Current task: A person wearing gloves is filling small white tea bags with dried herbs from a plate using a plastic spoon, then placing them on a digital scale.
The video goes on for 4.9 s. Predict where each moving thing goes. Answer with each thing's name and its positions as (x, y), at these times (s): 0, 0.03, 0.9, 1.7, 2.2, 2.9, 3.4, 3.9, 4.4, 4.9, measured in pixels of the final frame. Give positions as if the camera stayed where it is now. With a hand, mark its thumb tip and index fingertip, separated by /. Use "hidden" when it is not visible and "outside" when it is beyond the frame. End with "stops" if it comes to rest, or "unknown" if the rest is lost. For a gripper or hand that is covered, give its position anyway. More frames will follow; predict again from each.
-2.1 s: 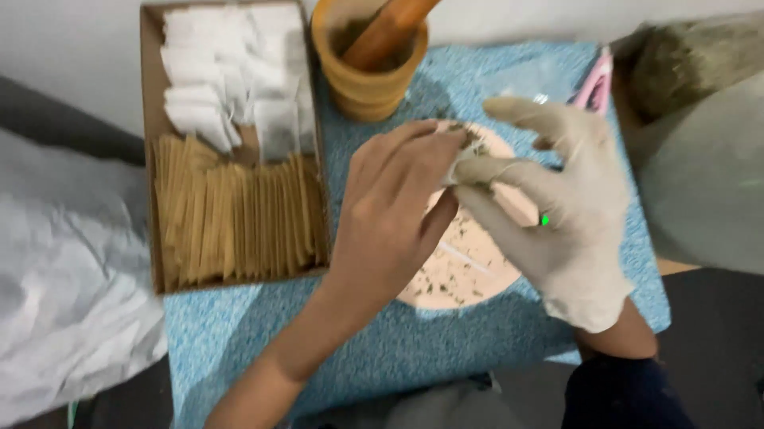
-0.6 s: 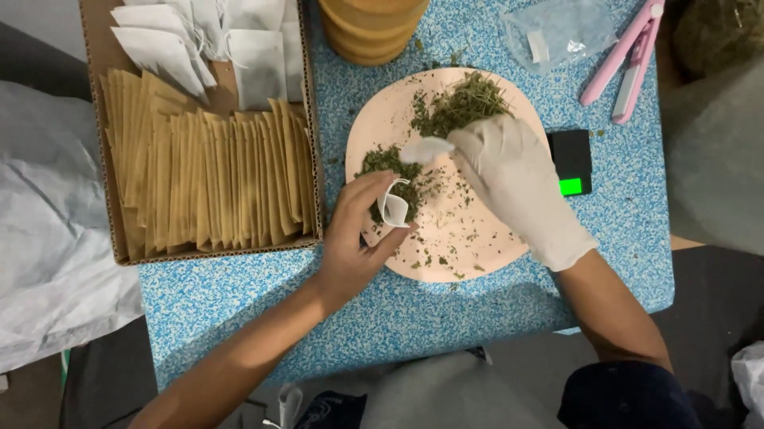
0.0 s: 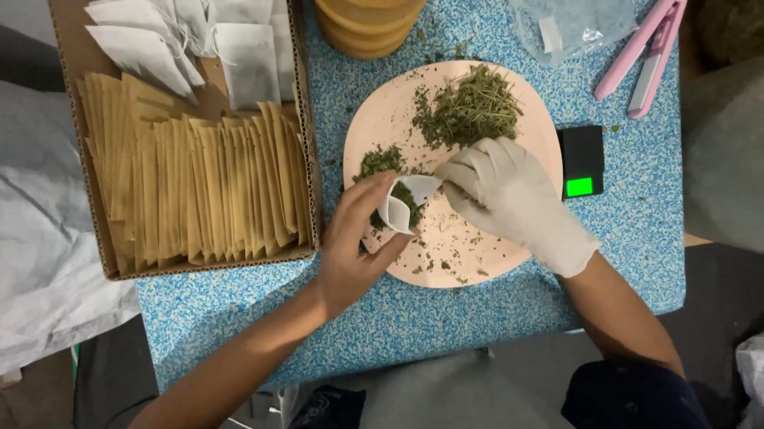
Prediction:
white drawstring tea bag: (395, 213) (396, 215) (395, 214) (401, 216) (410, 222) (392, 222) (399, 218) (405, 228) (391, 213) (390, 216)
white plastic spoon: (426, 186) (427, 188) (465, 199) (450, 199) (439, 209) (416, 216) (457, 207) (430, 200) (440, 174) (441, 175)
left hand: (412, 237)/(390, 185) (411, 238)/(389, 185) (410, 234)/(389, 177) (420, 226)/(400, 176) (429, 229)/(403, 187) (416, 237)/(396, 187) (416, 238)/(403, 190) (420, 244)/(407, 191) (405, 234)/(380, 176) (408, 235)/(375, 174)
right hand: (440, 184)/(443, 175) (439, 185)/(442, 175) (492, 189)/(478, 177) (479, 191)/(480, 194) (475, 198)/(480, 210) (463, 199)/(507, 240) (480, 197)/(477, 207) (447, 196)/(455, 187) (460, 180)/(470, 179) (465, 173)/(479, 175)

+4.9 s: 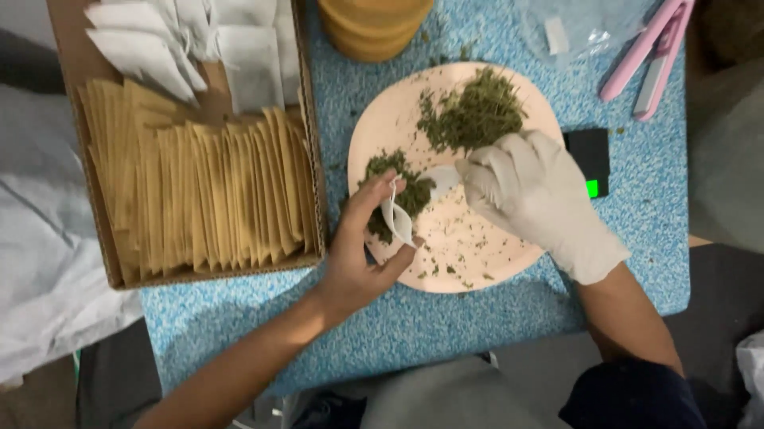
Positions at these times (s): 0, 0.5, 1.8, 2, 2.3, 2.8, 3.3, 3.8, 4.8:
white plastic spoon: (448, 178) (466, 176) (487, 162) (459, 159) (431, 175) (431, 183) (444, 169) (444, 174) (438, 176)
right hand: (472, 175)/(486, 177) (486, 170)/(486, 167) (496, 150)/(510, 171) (461, 149)/(497, 160) (448, 176)/(451, 164) (443, 178)/(457, 176) (463, 167)/(475, 167) (462, 165)/(470, 162) (447, 184)/(462, 160)

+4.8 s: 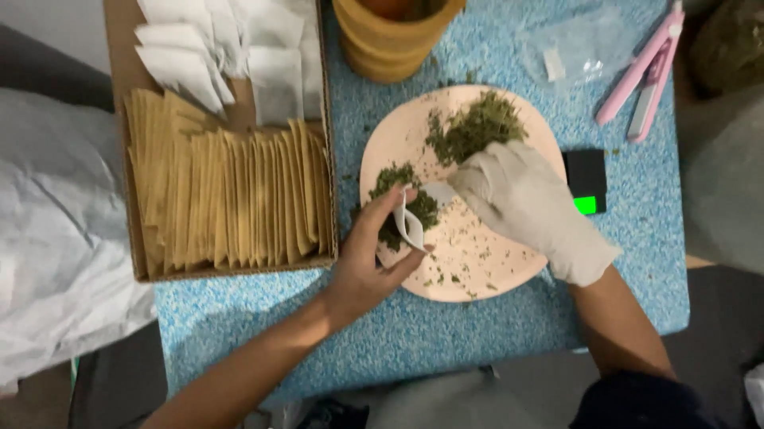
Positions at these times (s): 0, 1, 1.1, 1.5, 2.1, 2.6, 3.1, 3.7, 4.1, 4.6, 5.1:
white drawstring tea bag: (409, 226) (410, 229) (410, 229) (409, 231) (409, 232) (409, 234) (412, 241) (405, 238) (400, 252) (410, 240) (421, 246)
white plastic spoon: (443, 191) (441, 193) (441, 191) (469, 181) (457, 213) (450, 220) (431, 231) (407, 236) (422, 234) (439, 232) (503, 224)
left hand: (427, 254)/(396, 188) (429, 255)/(389, 188) (428, 256)/(390, 189) (427, 256)/(398, 196) (428, 258)/(413, 201) (432, 258)/(423, 205) (435, 256)/(428, 208) (430, 257)/(410, 212) (429, 254)/(411, 212) (433, 253)/(413, 208) (441, 261)/(425, 214)
right hand: (451, 198)/(465, 176) (457, 194)/(466, 186) (454, 193)/(465, 186) (481, 185)/(481, 173) (485, 212)/(471, 192) (484, 216)/(460, 204) (473, 216)/(487, 258) (437, 233)/(468, 259) (434, 247)/(450, 253) (409, 302)/(491, 183) (517, 219)/(535, 220)

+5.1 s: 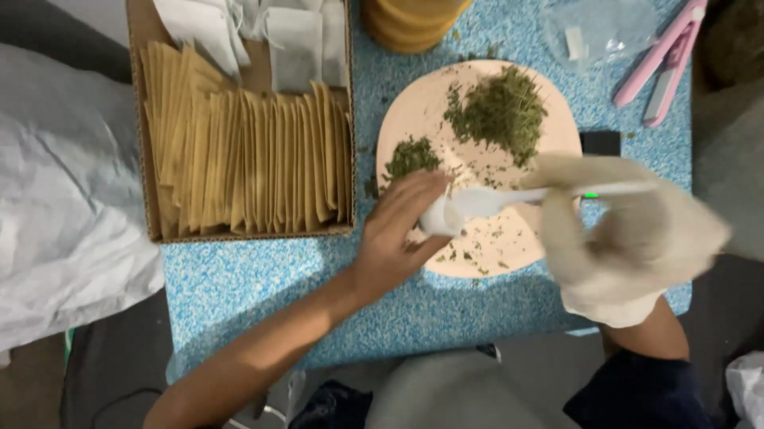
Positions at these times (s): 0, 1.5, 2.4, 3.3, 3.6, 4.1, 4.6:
white drawstring tea bag: (438, 218) (475, 320) (476, 312) (440, 250) (428, 220) (424, 224) (431, 201)
white plastic spoon: (525, 195) (426, 164) (430, 137) (478, 93) (462, 115) (483, 116) (531, 111)
left hand: (456, 235)/(444, 186) (481, 320)/(495, 294) (483, 320)/(490, 286) (445, 257)/(454, 215) (441, 227)/(440, 182) (453, 237)/(438, 181) (456, 233)/(433, 166)
right hand: (540, 191)/(559, 193) (432, 146)/(426, 150) (448, 113)/(441, 117) (494, 73)/(482, 71) (469, 100)/(459, 95) (499, 84)/(487, 84) (556, 77)/(542, 89)

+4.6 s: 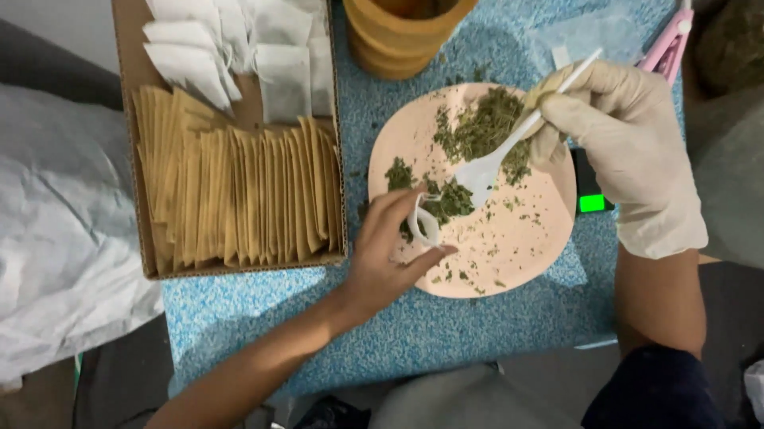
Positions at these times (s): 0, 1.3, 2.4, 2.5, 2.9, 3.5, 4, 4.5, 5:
white drawstring tea bag: (423, 224) (425, 213) (422, 221) (419, 221) (424, 230) (453, 296) (448, 290) (459, 293) (456, 300)
white plastic spoon: (516, 136) (573, 187) (468, 184) (475, 177) (503, 157) (475, 175) (482, 168) (463, 178) (464, 187)
left hand: (449, 256)/(424, 190) (451, 230)/(432, 180) (446, 235)/(431, 191) (446, 236)/(432, 194) (452, 245)/(437, 205) (469, 297)/(470, 271) (469, 295)/(469, 266) (466, 306)/(475, 268) (467, 311)/(469, 264)
right hand: (538, 103)/(526, 114) (610, 173)/(598, 176) (489, 166)/(483, 162) (493, 164)/(487, 160) (526, 142)/(518, 147) (498, 157)/(491, 159) (502, 153)/(496, 158) (484, 171)/(479, 171) (481, 177)/(475, 183)

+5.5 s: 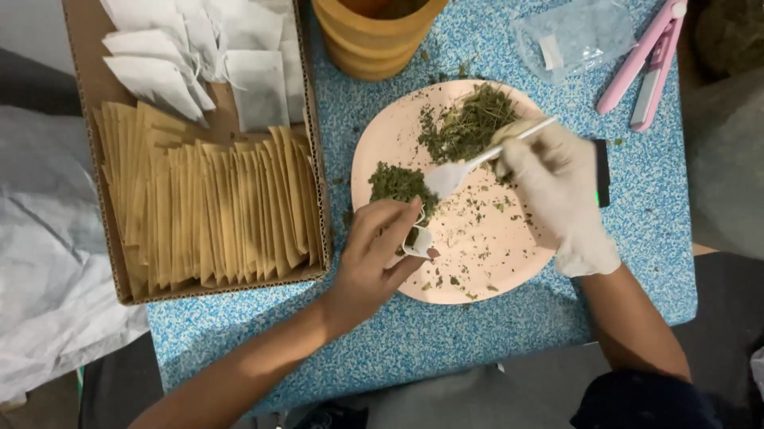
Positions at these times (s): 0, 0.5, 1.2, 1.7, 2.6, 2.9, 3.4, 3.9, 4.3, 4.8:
white drawstring tea bag: (415, 241) (404, 229) (411, 222) (412, 223) (414, 227) (412, 229) (409, 230) (414, 227) stops
white plastic spoon: (483, 157) (471, 166) (525, 162) (501, 197) (468, 267) (467, 277) (499, 149) (460, 165) (476, 152) (506, 162)
left hand: (429, 249)/(418, 203) (425, 244)/(404, 196) (423, 247)/(397, 184) (431, 249)/(409, 192) (439, 251)/(426, 198) (434, 250)/(421, 196) (425, 246)/(413, 192) (421, 238)/(412, 193) (420, 241)/(411, 199) (423, 245)/(399, 194)
right hand: (506, 140)/(499, 146) (488, 153)/(481, 154) (563, 140)/(549, 140) (540, 181)/(531, 182) (474, 298)/(476, 278) (479, 313)/(479, 293) (530, 137)/(517, 150) (478, 155)/(471, 150) (501, 138)/(491, 137) (547, 134)/(533, 140)

